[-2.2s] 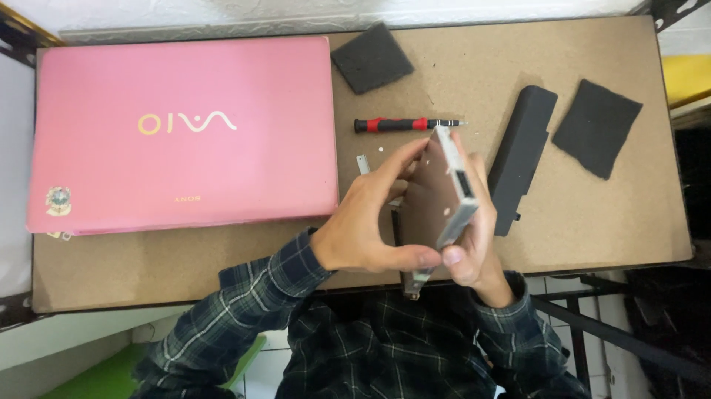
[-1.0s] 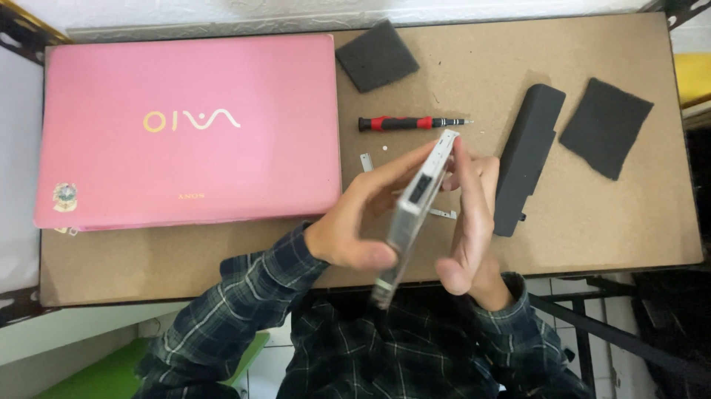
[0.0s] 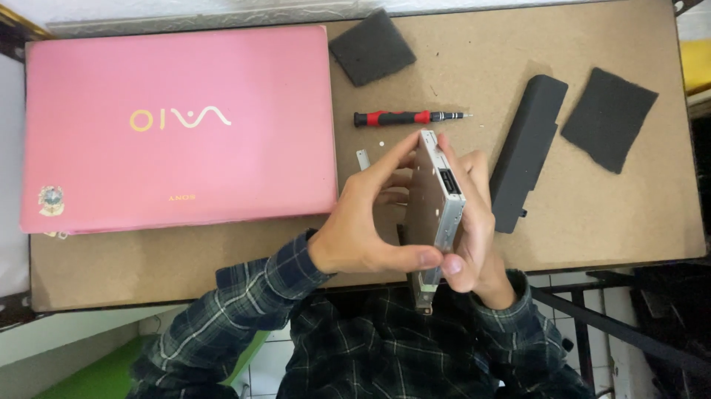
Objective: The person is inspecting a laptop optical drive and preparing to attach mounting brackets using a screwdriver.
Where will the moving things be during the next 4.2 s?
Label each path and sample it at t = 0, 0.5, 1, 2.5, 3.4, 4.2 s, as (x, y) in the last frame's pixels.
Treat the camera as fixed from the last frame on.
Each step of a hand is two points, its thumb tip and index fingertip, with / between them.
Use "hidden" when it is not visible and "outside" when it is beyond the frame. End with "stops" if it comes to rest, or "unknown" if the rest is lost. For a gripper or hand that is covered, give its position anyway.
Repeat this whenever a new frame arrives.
silver laptop optical drive: (434, 211) (431, 214) (434, 211) (409, 176) (431, 178) (429, 187)
left hand: (437, 253)/(426, 129) (436, 264)/(419, 130) (440, 251)/(420, 128) (433, 239)/(369, 100) (410, 194)/(383, 135) (407, 188)/(384, 132)
right hand: (450, 263)/(449, 146) (450, 270)/(444, 154) (455, 254)/(443, 139) (431, 243)/(416, 211) (487, 214)/(491, 196) (491, 237)/(475, 217)

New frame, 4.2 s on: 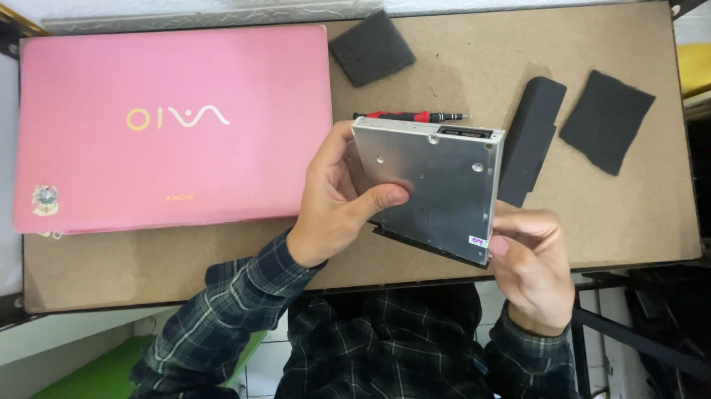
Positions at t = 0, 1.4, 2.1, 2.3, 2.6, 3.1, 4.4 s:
silver laptop optical drive: (428, 188) (425, 217) (426, 204) (425, 188) (419, 180) (412, 171) (487, 210)
left hand: (406, 189)/(383, 133) (398, 198)/(413, 137) (400, 194)/(396, 127) (404, 195)/(380, 132) (408, 191)/(382, 148) (398, 178)/(372, 131) (400, 207)/(423, 199)
right hand: (489, 239)/(474, 218) (464, 302)/(458, 265) (479, 285)/(473, 241) (474, 236)/(472, 224) (454, 201)/(448, 204) (441, 196)/(441, 182) (472, 195)/(465, 188)

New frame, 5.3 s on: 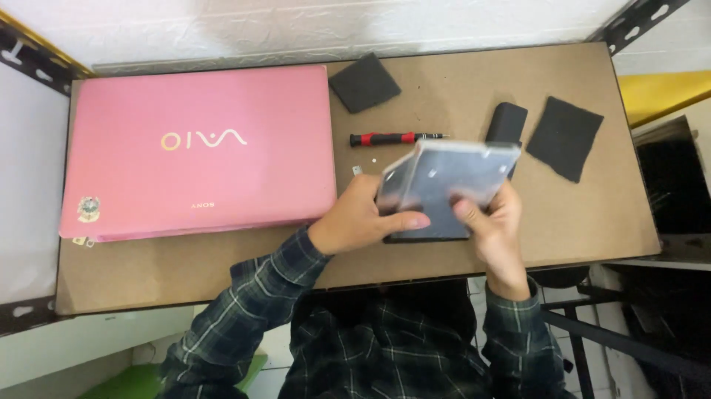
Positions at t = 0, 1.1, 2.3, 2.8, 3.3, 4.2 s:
silver laptop optical drive: (444, 188) (532, 171) hidden hidden hidden (531, 15)
long thin metal mounting bracket: hidden (400, 214) (400, 214) (410, 213) (407, 146) (421, 53)
left hand: (432, 221)/(412, 213) (442, 135)/(444, 132) (381, 175)/(380, 176) (398, 200)/(392, 208) (420, 135)/(430, 88) (369, 16)/(375, 5)
right hand: (449, 198)/(463, 184) (558, 158)/(557, 142) unknown

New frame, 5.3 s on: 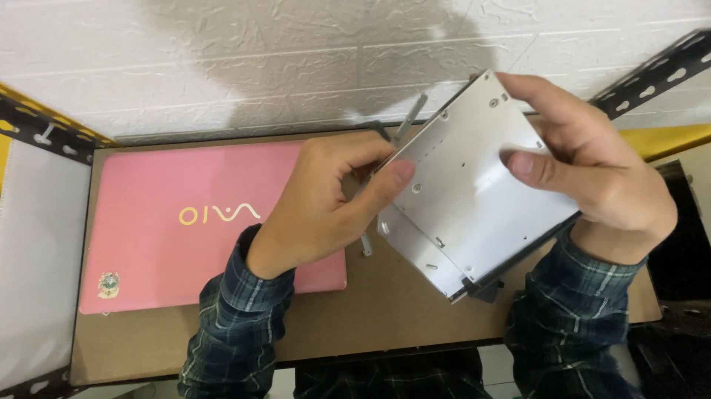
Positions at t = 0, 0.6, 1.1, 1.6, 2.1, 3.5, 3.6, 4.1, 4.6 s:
silver laptop optical drive: (475, 186) (473, 160) (463, 204) (472, 203) (450, 193) (512, 133) (495, 132) (480, 205) (504, 178)
long thin metal mounting bracket: (393, 150) (352, 122) (368, 143) (379, 155) (426, 171) (382, 182) (375, 181) (421, 178) (375, 187)
left hand: (407, 162)/(387, 199) (374, 165)/(383, 152) (370, 185)/(391, 171) (389, 192)/(401, 181) (421, 196)/(426, 193) (414, 212)/(416, 195) (402, 196)/(405, 199) (423, 215)/(425, 215) (381, 221)/(410, 222)
right hand: (513, 158)/(486, 77) (527, 220)/(525, 208) (509, 239)/(491, 196) (526, 232)/(504, 192) (442, 204)/(430, 181) (572, 92)/(559, 45) (554, 92)/(538, 58) (482, 229)/(460, 192) (525, 209)/(528, 199)

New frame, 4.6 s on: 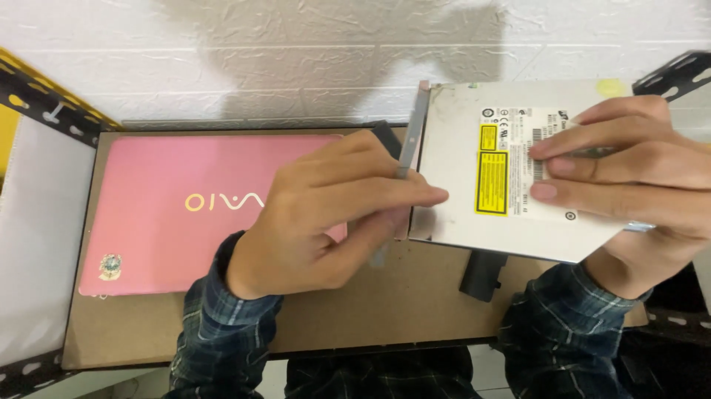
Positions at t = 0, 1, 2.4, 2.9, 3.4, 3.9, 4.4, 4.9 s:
silver laptop optical drive: (522, 166) (560, 147) (499, 230) (486, 223) (496, 238) (512, 257) (533, 265) (546, 263)
long thin metal mounting bracket: (404, 166) (373, 149) (363, 125) (356, 123) (401, 175) (398, 203) (404, 203) (380, 171)
left hand: (407, 200)/(437, 200) (369, 164)/(362, 151) (370, 151)/(357, 108) (364, 147)/(346, 107) (422, 210)/(364, 103) (417, 233)/(360, 101) (402, 194)/(367, 103) (379, 136)/(414, 115)
right hand: (536, 200)/(540, 191) (595, 290)/(579, 203) (542, 239)/(553, 170) (522, 235)/(524, 166) (541, 252)/(522, 188) (558, 272)/(522, 224) (577, 276)/(535, 227) (590, 274)/(552, 227)

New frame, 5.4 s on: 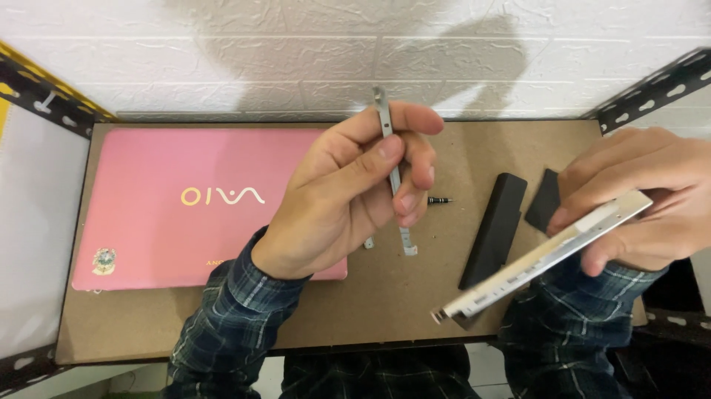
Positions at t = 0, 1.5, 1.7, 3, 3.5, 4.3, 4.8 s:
silver laptop optical drive: (542, 257) (488, 201) (495, 196) (465, 229) (470, 249) (514, 202) (514, 198)
long thin metal mounting bracket: (394, 172) (416, 213) (419, 220) (419, 197) (448, 235) (440, 235) (444, 230)
left hand: (398, 145)/(435, 125) (432, 189)/(456, 197) (433, 189)/(462, 200) (390, 164)/(415, 152) (434, 208)/(444, 186) (414, 213)/(381, 194) (420, 210)/(412, 189)
right hand: (585, 278)/(550, 225) (522, 193)/(477, 178) (509, 183)/(480, 177) (509, 239)/(482, 214) (487, 257)/(472, 242) (527, 263)/(543, 195) (542, 239)/(537, 184)

